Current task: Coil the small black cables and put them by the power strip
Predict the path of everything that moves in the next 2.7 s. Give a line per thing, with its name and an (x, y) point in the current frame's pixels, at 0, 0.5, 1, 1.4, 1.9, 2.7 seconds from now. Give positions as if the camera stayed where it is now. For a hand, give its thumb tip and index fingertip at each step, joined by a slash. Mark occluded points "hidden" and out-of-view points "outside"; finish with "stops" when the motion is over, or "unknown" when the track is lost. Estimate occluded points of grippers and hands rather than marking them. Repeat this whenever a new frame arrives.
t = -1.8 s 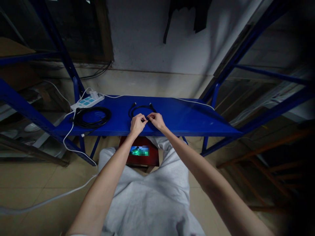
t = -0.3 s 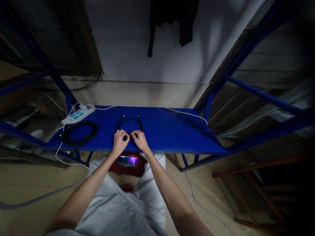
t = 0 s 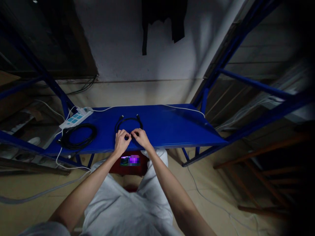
small coiled black cable: (129, 127) (126, 129) (126, 131) stops

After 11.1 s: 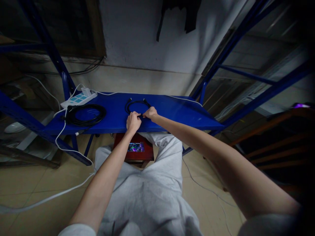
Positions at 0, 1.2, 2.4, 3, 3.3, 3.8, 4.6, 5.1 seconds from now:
left hand: (137, 118)/(141, 115) (138, 117)/(141, 114) (140, 116)/(143, 114) (143, 114)/(145, 114) (144, 114)/(144, 114) (144, 114)/(144, 114) (143, 112)/(144, 113) (142, 112)/(143, 112)
right hand: (143, 115)/(144, 115) (155, 106)/(154, 105) (144, 113)/(145, 116) (145, 114)/(145, 115) (144, 114)/(144, 115) (146, 114)/(145, 111) (144, 114)/(143, 113) (143, 114)/(142, 113)

